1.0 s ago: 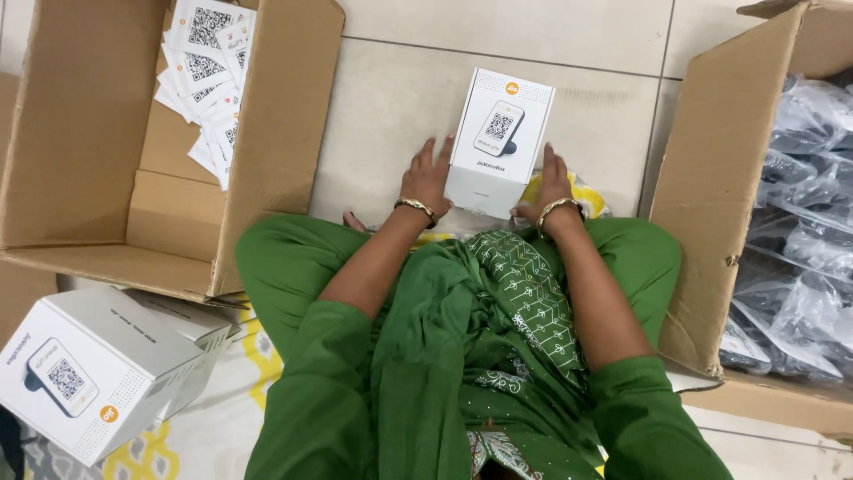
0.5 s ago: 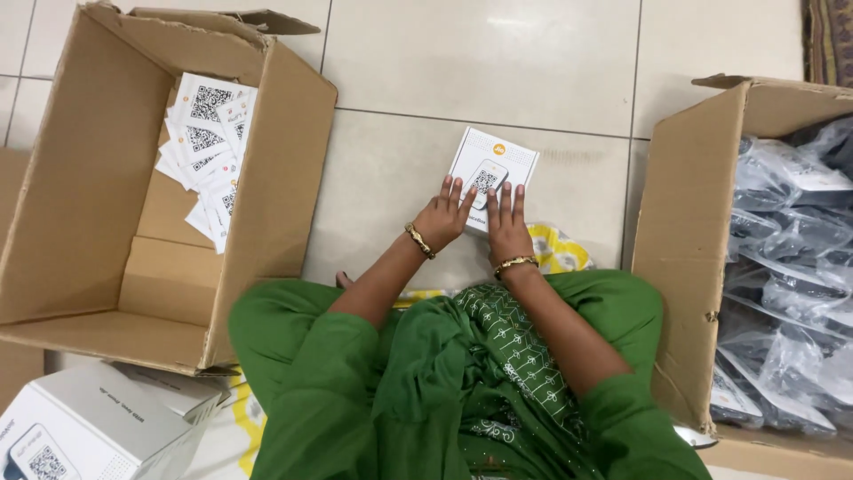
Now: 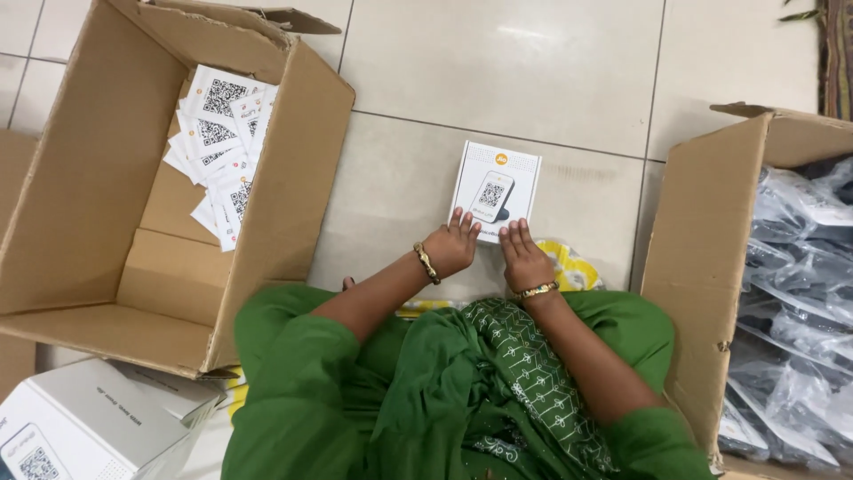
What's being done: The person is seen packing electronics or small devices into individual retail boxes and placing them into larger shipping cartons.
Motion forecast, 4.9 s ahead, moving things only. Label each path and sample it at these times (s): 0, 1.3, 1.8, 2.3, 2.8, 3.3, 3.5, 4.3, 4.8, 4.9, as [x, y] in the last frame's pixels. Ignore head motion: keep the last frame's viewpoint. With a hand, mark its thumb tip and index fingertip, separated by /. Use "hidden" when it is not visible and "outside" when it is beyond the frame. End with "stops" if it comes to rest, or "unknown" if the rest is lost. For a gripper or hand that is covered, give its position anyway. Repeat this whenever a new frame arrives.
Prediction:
white retail box with QR device picture: [87, 427] [87, 427] [87, 427] [87, 427] outside [383, 265] [487, 227] [494, 262] [491, 245] [491, 249]
left hand: [465, 239]/[474, 221] outside [304, 292]/[298, 261] outside outside [289, 343]/[282, 296] [412, 242]/[396, 218] [446, 236]/[437, 205] [450, 238]/[443, 208] [453, 241]/[445, 212]
right hand: [516, 249]/[505, 228] outside [446, 256]/[444, 235] [182, 451]/[164, 417] outside/[155, 441] [417, 335]/[407, 276] [529, 277]/[517, 263] [523, 316]/[530, 308] [515, 178]/[533, 145] [498, 194]/[506, 172]

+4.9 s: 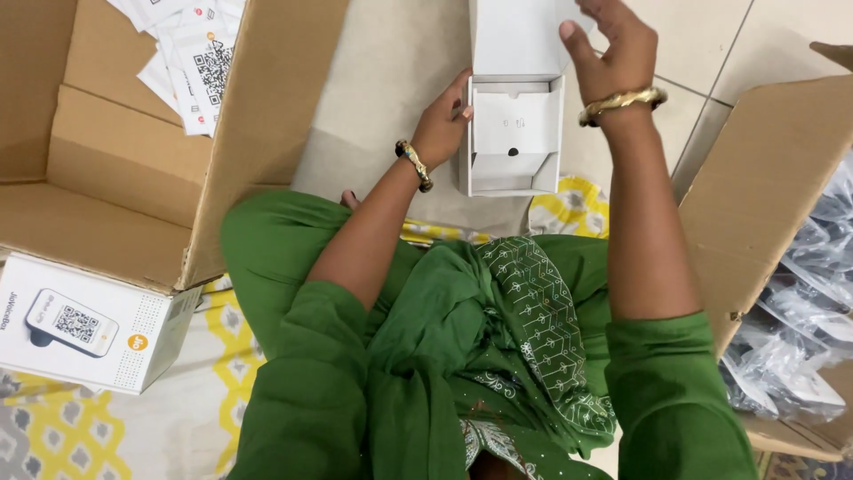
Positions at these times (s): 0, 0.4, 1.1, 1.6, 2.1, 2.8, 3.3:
white retail box with QR device picture: [514, 127] [526, 150] [517, 151] [507, 118] stops
plastic-wrapped QR code device: hidden hidden [841, 335] [841, 335] [842, 349] [726, 340] [538, 177]
left hand: [472, 108]/[468, 67] [508, 169]/[488, 94] [519, 181]/[507, 97] [809, 328]/[842, 307] [827, 344]/outside [775, 319]/[761, 265] [519, 130]/[519, 131]
right hand: [558, 38]/[575, 5] [520, 176]/[529, 113] [599, 193]/[620, 150] outside/[842, 328] [843, 370]/[821, 367] [775, 311]/[756, 296] [558, 166]/[574, 133]

